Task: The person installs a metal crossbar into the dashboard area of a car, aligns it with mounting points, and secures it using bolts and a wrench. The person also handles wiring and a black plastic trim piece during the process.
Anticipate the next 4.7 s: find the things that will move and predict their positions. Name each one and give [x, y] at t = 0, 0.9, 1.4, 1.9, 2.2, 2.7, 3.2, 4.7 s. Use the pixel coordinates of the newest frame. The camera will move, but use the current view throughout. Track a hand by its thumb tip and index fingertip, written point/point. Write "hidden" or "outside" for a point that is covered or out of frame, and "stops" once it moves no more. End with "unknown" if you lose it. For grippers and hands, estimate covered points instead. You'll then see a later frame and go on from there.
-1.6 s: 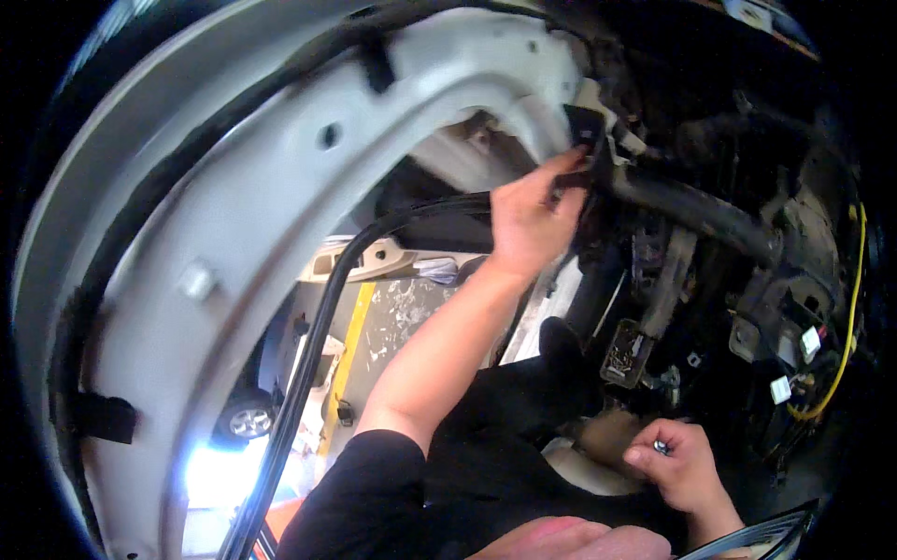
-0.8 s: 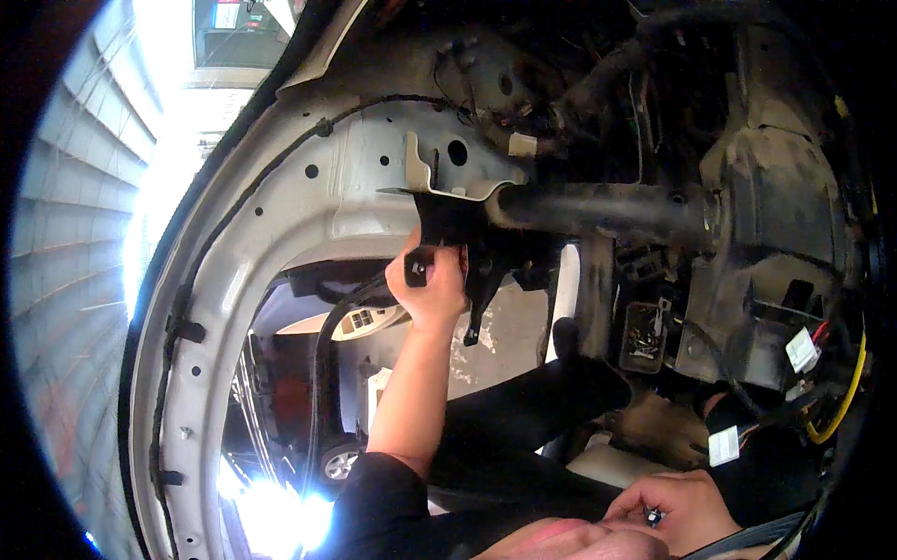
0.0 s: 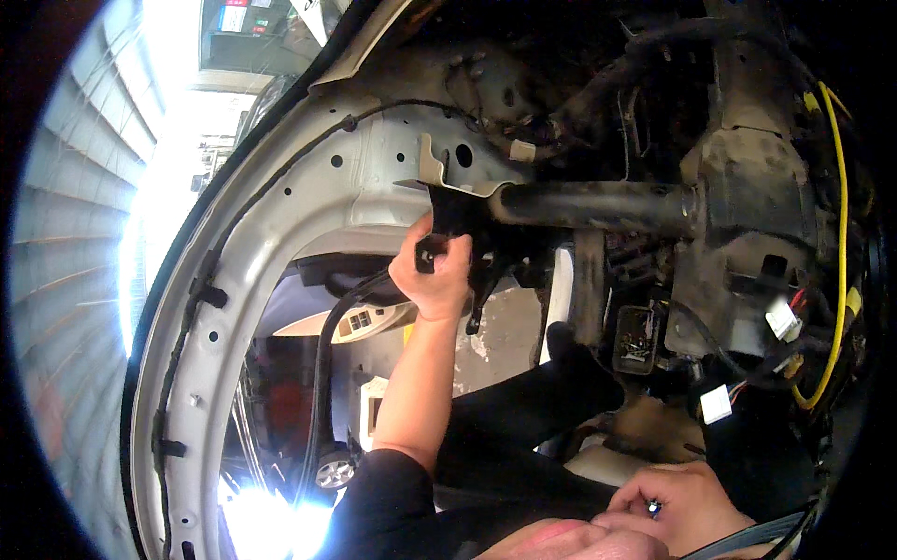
metal dashboard crossbar: [750, 210] [737, 203] [731, 200] [740, 202] [738, 202] [740, 202] [749, 204] [718, 148]
small silver bolts: [653, 508] [635, 492] [632, 489] [636, 496] [637, 497] [638, 495] [638, 490] [613, 484]
left hand: [455, 231]/[432, 217] [458, 229]/[438, 217] [454, 225]/[438, 209] [457, 223]/[443, 212] [457, 226]/[445, 214] [461, 227]/[444, 213] [461, 229]/[441, 210] [442, 193]/[401, 188]
right hand: [610, 524]/[622, 508] [582, 510]/[610, 495] [580, 509]/[607, 494] [581, 514]/[610, 498] [583, 516]/[612, 500] [584, 515]/[613, 497] [582, 510]/[614, 492] [570, 504]/[596, 489]

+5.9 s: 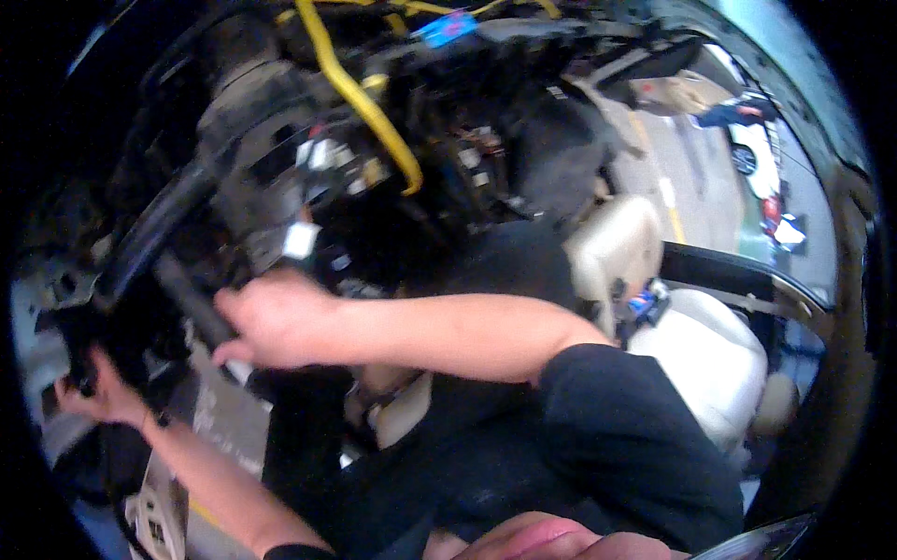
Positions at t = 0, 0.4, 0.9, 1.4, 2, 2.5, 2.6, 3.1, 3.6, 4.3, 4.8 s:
metal dashboard crossbar: [259, 133] [268, 120] [268, 118] [274, 120] [275, 117] [269, 116] [276, 116] [276, 117] [276, 114] [266, 128] hidden
left hand: [85, 341]/[63, 363] [87, 329]/[68, 355] [86, 330]/[67, 358] [94, 337]/[81, 341] [94, 325]/[75, 344] [99, 334]/[80, 347] [96, 329]/[75, 345] [96, 325]/[68, 355] [90, 325]/[67, 336] [279, 382]/[315, 341] [375, 354]/[382, 348]
right hand: [227, 359]/[248, 317] [236, 357]/[251, 315] [233, 358]/[248, 315] [242, 360]/[250, 324] [244, 358]/[250, 321] [239, 361]/[246, 324] [241, 360]/[248, 323] [242, 358]/[247, 321] [250, 348]/[255, 310] [337, 414]/[315, 394] [416, 406]/[404, 396]

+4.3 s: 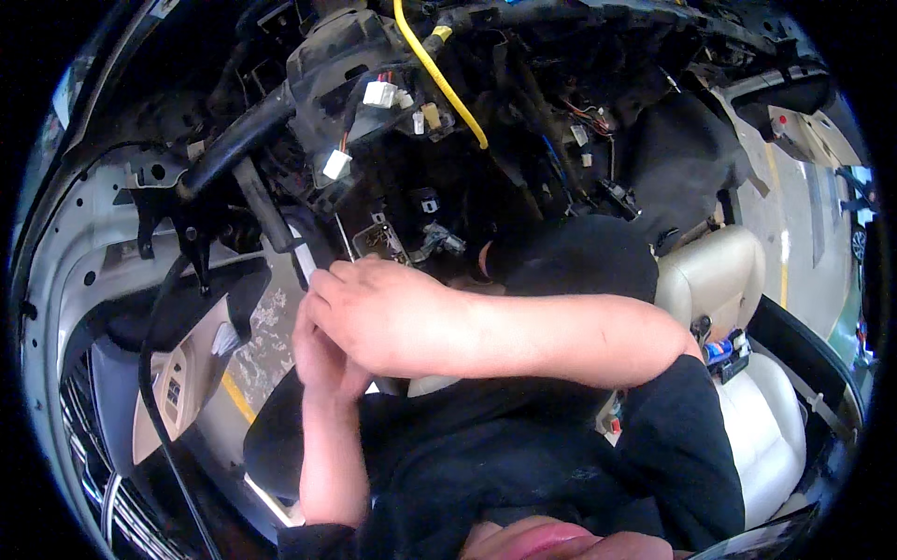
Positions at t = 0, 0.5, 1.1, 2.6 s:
small silver bolts: hidden [429, 311] [377, 300] hidden
left hand: [309, 287]/[355, 262] [428, 299]/[437, 296] [373, 279]/[380, 272] [387, 346]/[402, 343]
right hand: [345, 330]/[334, 306] [439, 357]/[433, 344] [451, 332]/[441, 321] [397, 265]/[398, 265]

